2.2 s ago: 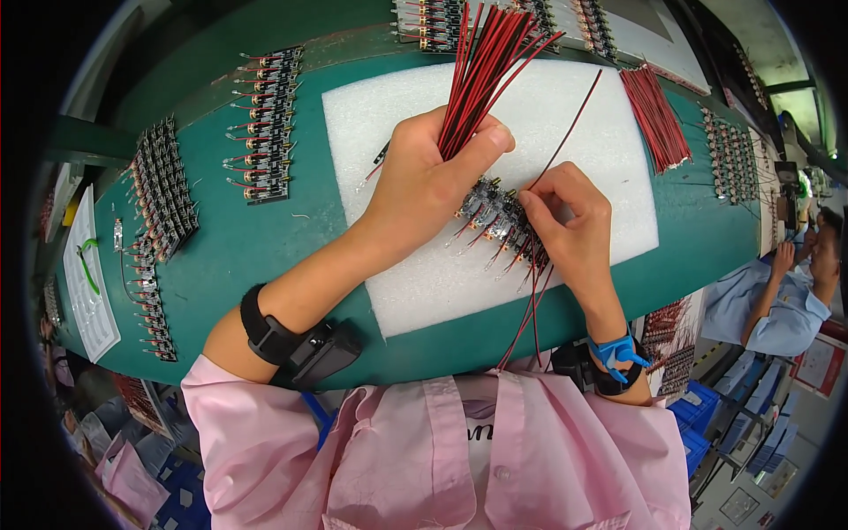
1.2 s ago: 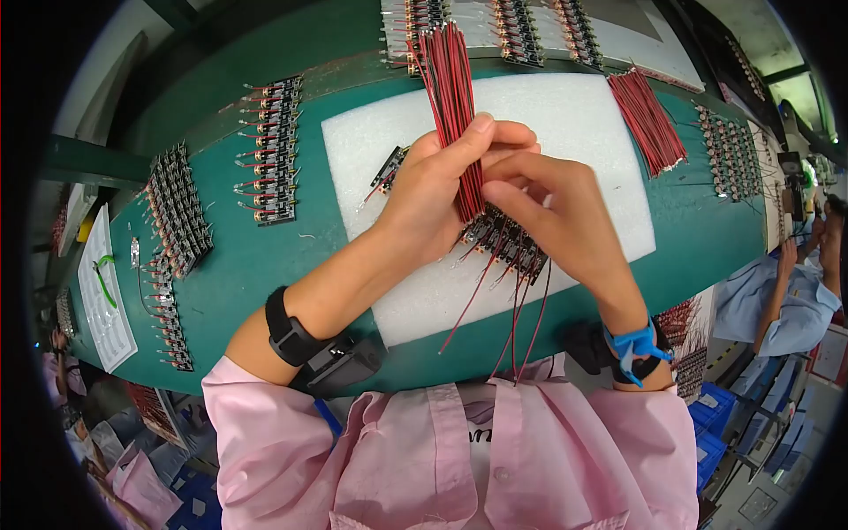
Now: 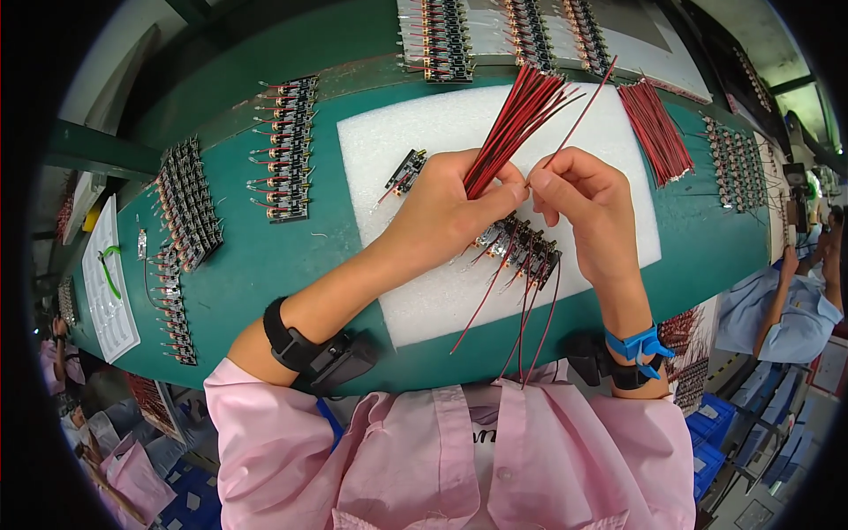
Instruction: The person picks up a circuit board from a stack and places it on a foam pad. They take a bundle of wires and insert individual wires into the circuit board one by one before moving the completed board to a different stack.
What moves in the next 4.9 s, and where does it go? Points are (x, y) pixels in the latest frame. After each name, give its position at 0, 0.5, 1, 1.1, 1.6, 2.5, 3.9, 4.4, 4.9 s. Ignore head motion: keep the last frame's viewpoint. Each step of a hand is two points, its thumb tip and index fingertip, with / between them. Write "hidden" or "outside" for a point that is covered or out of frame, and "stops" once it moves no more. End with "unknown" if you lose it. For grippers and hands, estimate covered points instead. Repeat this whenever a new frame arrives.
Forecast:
bundle of red wires: (506, 136) (539, 170) (521, 164) (515, 154) (502, 137) (491, 127) (463, 105) (479, 111) (564, 117)
single red wire: (575, 125) (581, 124) (572, 133) (562, 143) (567, 145) (538, 140) (455, 278) stops
single red wire: hidden hidden hidden hidden hidden hidden (483, 104) (526, 103) (539, 106)
left hand: (523, 189)/(517, 202) (514, 202)/(513, 200) (506, 197)/(497, 197) (503, 189)/(492, 193) (504, 176)/(492, 182) (500, 169)/(490, 184) (490, 102)/(537, 120) (499, 110)/(544, 132) (554, 159)/(552, 165)
right hand: (538, 175)/(539, 186) (534, 190)/(531, 192) (527, 200)/(529, 199) (527, 203)/(535, 206) (528, 204)/(540, 210) (517, 203)/(530, 204) (512, 173)/(514, 182) (539, 153)/(542, 164) (588, 145)/(587, 147)

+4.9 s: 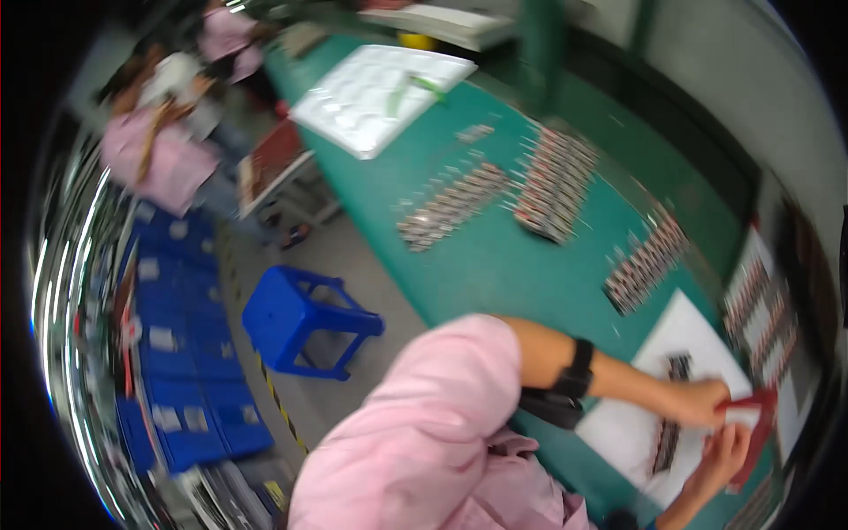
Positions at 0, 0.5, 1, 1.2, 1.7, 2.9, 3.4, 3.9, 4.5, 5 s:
bundle of red wires: (742, 404) (740, 403) (736, 384) (729, 391) (724, 383) (740, 400) (762, 349) (770, 359) (768, 342) (747, 322)
single red wire: (742, 390) (743, 396) (743, 402) (738, 411) (748, 414) hidden (748, 488) (691, 513) (688, 503) (719, 418)
left hand: (721, 418)/(714, 419) (711, 421)/(706, 417) (713, 414)/(704, 414) (705, 419)/(695, 420) (699, 417)/(686, 416) (710, 424)/(703, 417) (734, 387)/(723, 375) (735, 391)/(725, 376) (734, 377)/(726, 367) (732, 359)/(712, 357)
right hand: (734, 425)/(731, 425) (730, 418)/(731, 412) (720, 413)/(714, 416) (719, 417)/(711, 421) (707, 418)/(703, 419) (725, 429)/(719, 436) outside outside outside (719, 408)/(715, 410)

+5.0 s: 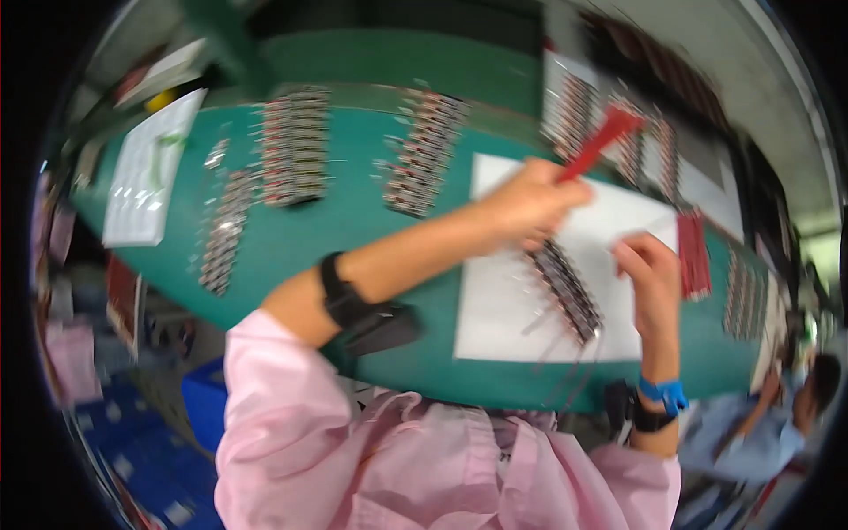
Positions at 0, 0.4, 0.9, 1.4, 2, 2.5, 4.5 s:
bundle of red wires: (590, 150) (577, 185) (572, 188) (571, 188) (568, 189) (566, 188) (571, 199)
single red wire: (618, 270) (617, 222) (622, 227) (618, 226) (615, 223) (610, 223) (620, 232)
left hand: (596, 197)/(568, 209) (582, 221)/(542, 233) (578, 225)/(546, 235) unknown
right hand: (622, 252)/(620, 256) (579, 264)/(582, 272) (586, 269)/(590, 279) (581, 270)/(586, 278) stops

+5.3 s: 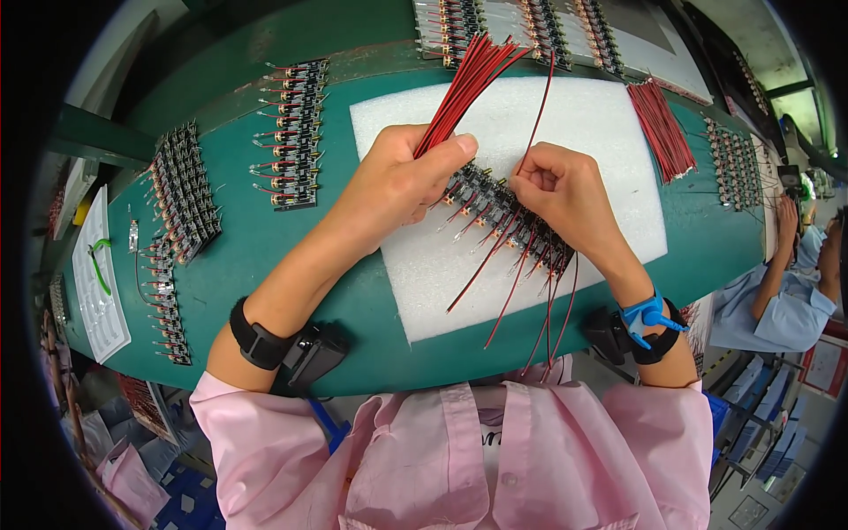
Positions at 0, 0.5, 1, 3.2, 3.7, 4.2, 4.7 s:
bundle of red wires: hidden hidden hidden (439, 94) (415, 82) (447, 76) (447, 73)
single red wire: (539, 115) (541, 113) (532, 114) (532, 151) (488, 275) (472, 276) (472, 276)
single red wire: hidden hidden hidden hidden hidden (480, 97) (486, 79)
right hand: (519, 181)/(528, 187) (520, 181)/(529, 187) (519, 182)/(529, 185) (523, 189)/(524, 183) (531, 190)/(526, 181) (485, 131)/(494, 149) (497, 118)/(495, 137)

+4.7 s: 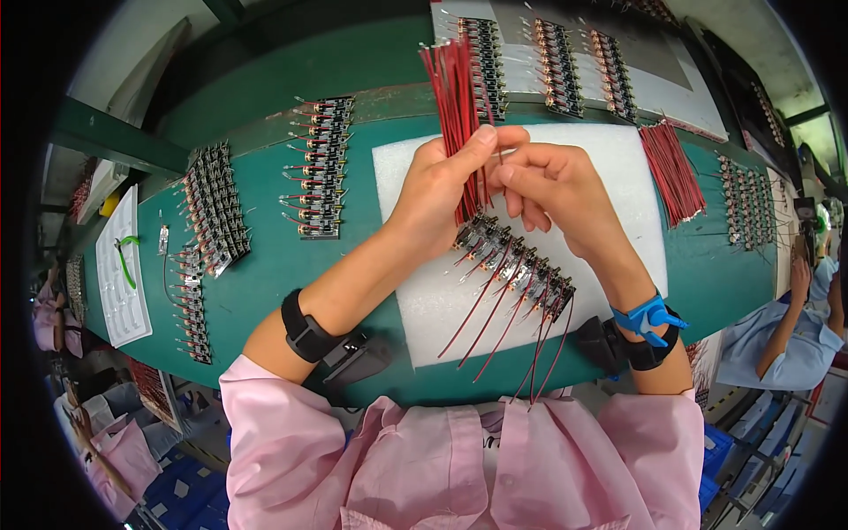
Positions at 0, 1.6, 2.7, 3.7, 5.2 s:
bundle of red wires: (461, 126) (471, 141) (470, 141) (426, 138) (469, 145)
single red wire: (497, 132) (542, 176) (539, 159) (472, 306) (471, 304)
left hand: (487, 121)/(518, 138) (492, 179)/(485, 192) (488, 180)/(464, 201) (454, 140)/(478, 159) (477, 178)/(461, 192)
right hand: (505, 172)/(502, 188) (514, 220)/(518, 220) (515, 217)/(526, 220) (518, 233)/(516, 222) (499, 199)/(504, 204)

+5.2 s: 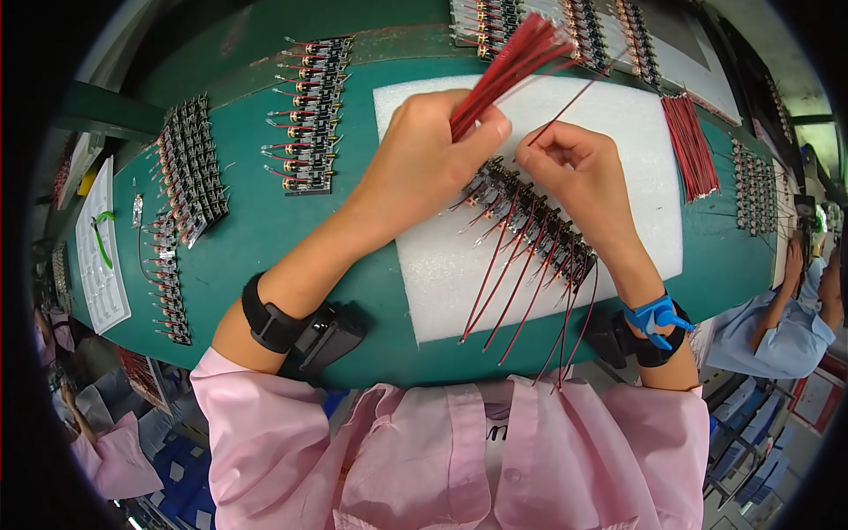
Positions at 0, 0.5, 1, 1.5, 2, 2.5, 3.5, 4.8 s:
bundle of red wires: (493, 86) (485, 78) (492, 77) (412, 71) (462, 77) (452, 73) (500, 68) (510, 70)
single red wire: (572, 101) (559, 90) (556, 94) (501, 174) (452, 262) stops
single red wire: hidden hidden hidden hidden (484, 56) (512, 50) (550, 73) (565, 93)
left hand: (502, 123)/(480, 140) (499, 110)/(482, 131) (501, 113)/(487, 129) (448, 62)/(478, 95) (500, 63)/(535, 89) (494, 54)/(530, 78) (532, 130)/(520, 141) (526, 140)/(511, 146)
right hand: (522, 151)/(526, 158) (519, 158)/(532, 166) (519, 160)/(532, 164) (522, 171)/(525, 168) (503, 144)/(505, 144) (510, 122)/(509, 135) (547, 112)/(541, 124) (539, 122)/(545, 129)

